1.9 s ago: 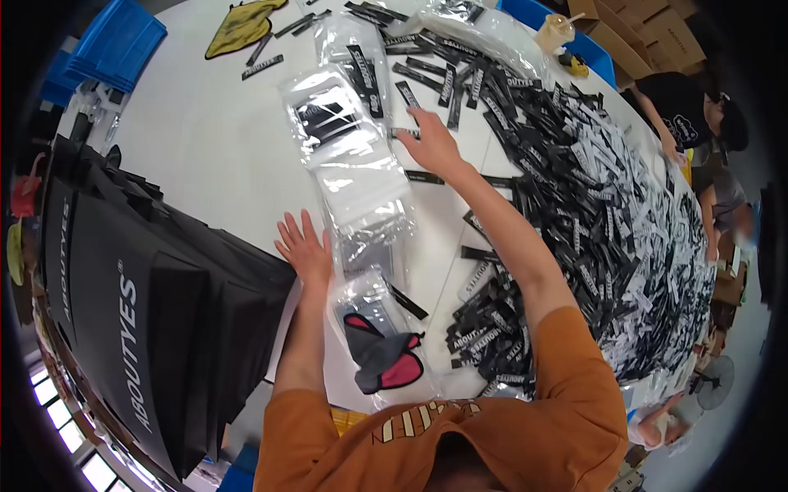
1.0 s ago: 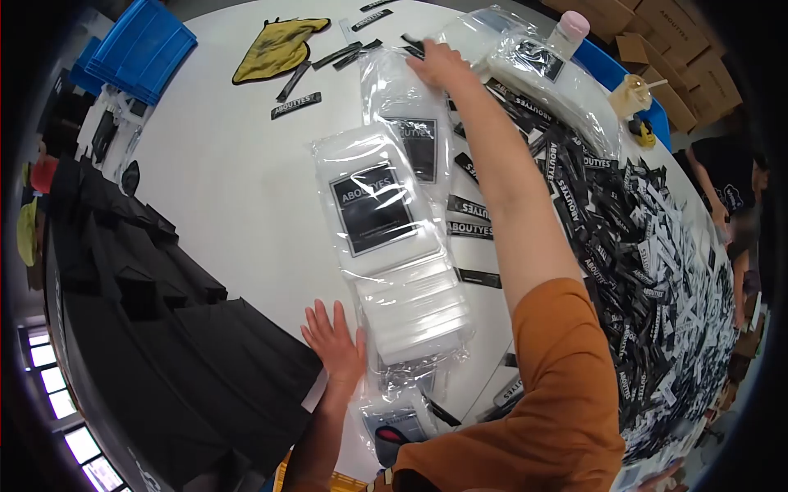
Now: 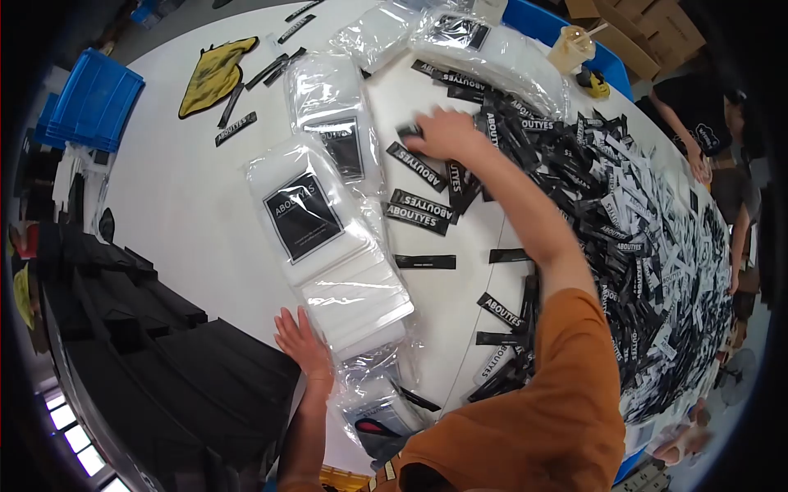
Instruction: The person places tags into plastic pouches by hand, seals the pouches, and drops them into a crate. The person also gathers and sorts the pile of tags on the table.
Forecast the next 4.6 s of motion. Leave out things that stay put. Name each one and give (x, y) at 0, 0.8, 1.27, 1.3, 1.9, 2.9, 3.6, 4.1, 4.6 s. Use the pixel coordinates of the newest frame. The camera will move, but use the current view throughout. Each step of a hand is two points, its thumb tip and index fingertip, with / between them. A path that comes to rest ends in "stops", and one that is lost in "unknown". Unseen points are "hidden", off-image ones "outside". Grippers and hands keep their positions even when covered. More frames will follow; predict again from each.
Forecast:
pile of black and white tags: (622, 240) (634, 283) (637, 289) (636, 294) (635, 300) (608, 339) (624, 342) (628, 330) (641, 335)
bunch of black tags: (449, 154) (489, 228) (489, 228) (489, 228) (582, 300) hidden hidden hidden hidden
left hand: (312, 331)/(298, 307) (302, 327)/(295, 306) (310, 328)/(296, 305) (311, 329)/(296, 305) (312, 327)/(298, 306) (300, 324)/(294, 307) (515, 440)/(539, 418) (530, 422)/(538, 397) (630, 414)/(637, 410)
right hand: (410, 143)/(421, 121) (571, 200)/(576, 176) (564, 252)/(574, 237) (544, 242)/(554, 222) (562, 277)/(574, 259) (529, 414)/(537, 395) (561, 440)/(585, 436) (630, 412)/(643, 411) (649, 393)/(660, 396)

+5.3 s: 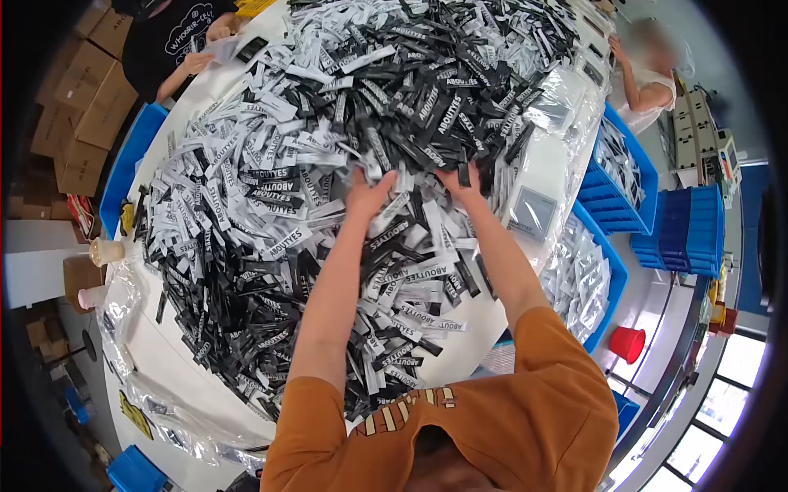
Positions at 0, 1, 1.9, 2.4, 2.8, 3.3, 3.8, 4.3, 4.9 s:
pile of black and white tags: (351, 178) (291, 327) (314, 317) (258, 397) (269, 357) (290, 345) (295, 377) (321, 381) (440, 431)
stack of clear plastic pouches: (379, 421) (379, 421) (379, 421) (379, 421) (379, 421) (379, 421) (379, 421) (379, 421) (394, 433)
white ABOUTYES tag: hidden hidden hidden hidden (424, 417) (424, 417) (424, 417) (424, 417) (474, 416)
left hand: (392, 178)/(355, 165) (292, 351)/(269, 337) (281, 346)/(280, 340) (298, 355)/(267, 343) (321, 364)/(297, 348) (358, 402)/(331, 377) (336, 392)/(311, 378) (367, 381)/(341, 373) (411, 422)/(394, 421)
right hand: (431, 168)/(447, 147) (302, 343)/(297, 295) (364, 296)/(394, 271) (309, 345)/(284, 326) (345, 329)/(327, 310) (438, 377)/(414, 358) (413, 345)/(394, 332) (418, 363)/(410, 345) (442, 358)/(440, 358)

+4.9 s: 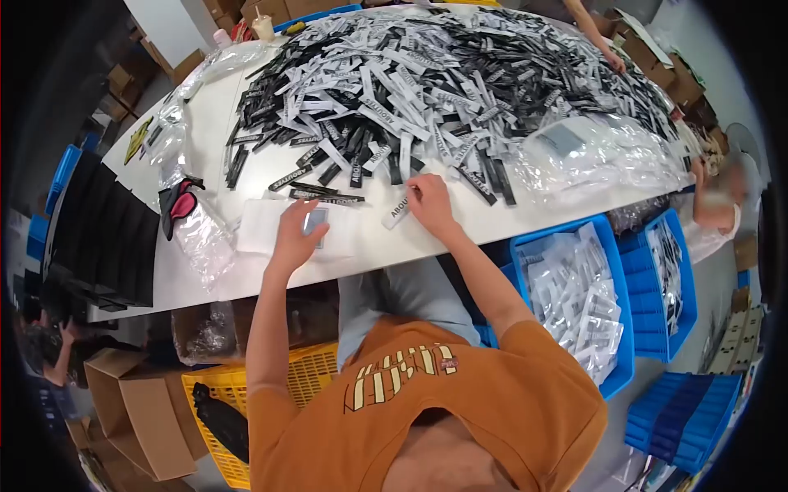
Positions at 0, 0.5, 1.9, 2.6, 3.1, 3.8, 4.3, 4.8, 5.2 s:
stack of clear plastic pouches: (297, 228) (312, 299) (287, 226) (292, 227) stops
white ABOUTYES tag: (398, 212) (394, 225) (368, 221) hidden hidden hidden hidden (382, 225) (372, 237)
black ABOUTYES tag: (341, 199) (341, 199) (341, 199) (341, 199) (330, 195) (405, 217) (407, 206) (378, 229) (365, 241)
clear plastic pouch with dark label: hidden hidden hidden hidden (300, 226) (311, 219) (348, 220) (383, 216) (392, 193)
left hand: (323, 228)/(315, 203) (395, 428)/(413, 352) (319, 251)/(314, 224) (322, 252)/(311, 229) (323, 253)/(313, 230) (334, 246)/(332, 221) (371, 240)/(383, 228) (383, 236)/(388, 234) (378, 233)/(379, 219)
right hand: (413, 191)/(412, 184) (409, 198)/(407, 194) (398, 218)/(388, 211) (322, 204)/(330, 192) (342, 206)/(346, 193) (391, 218)/(399, 215) (396, 215)/(400, 228) (381, 240)/(382, 228) (385, 248)/(385, 239)

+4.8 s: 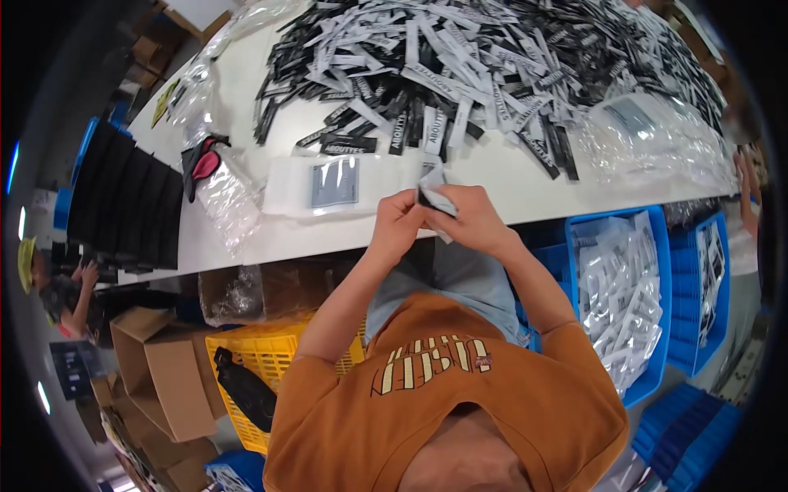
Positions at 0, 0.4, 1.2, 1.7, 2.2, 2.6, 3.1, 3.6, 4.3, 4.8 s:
black ABOUTYES tag: (425, 197) (407, 211) hidden hidden hidden hidden hidden hidden hidden hidden
clear plastic pouch with dark label: (432, 182) (445, 155) (426, 118) (414, 146) (433, 202) (430, 240) (467, 243) hidden hidden hidden
pair of black and white tags: hidden hidden hidden hidden hidden hidden hidden hidden (432, 116) (471, 162)
left hand: (430, 205)/(437, 203) (424, 201)/(426, 185) (448, 192)/(477, 159) (452, 213)/(467, 164) (431, 186)/(444, 159) (453, 196)/(442, 200) (468, 216)/(455, 212) (381, 210)/(379, 181) (381, 206)/(378, 186) (372, 201)/(367, 182)
right hand: (428, 210)/(431, 196) (432, 219)/(433, 209) (449, 189)/(444, 190) (459, 200)/(456, 200) (457, 200)/(447, 197) (460, 208)/(460, 207) (493, 221)/(492, 218) (559, 182)/(564, 165) (438, 130)/(436, 127) (446, 156)/(448, 151)

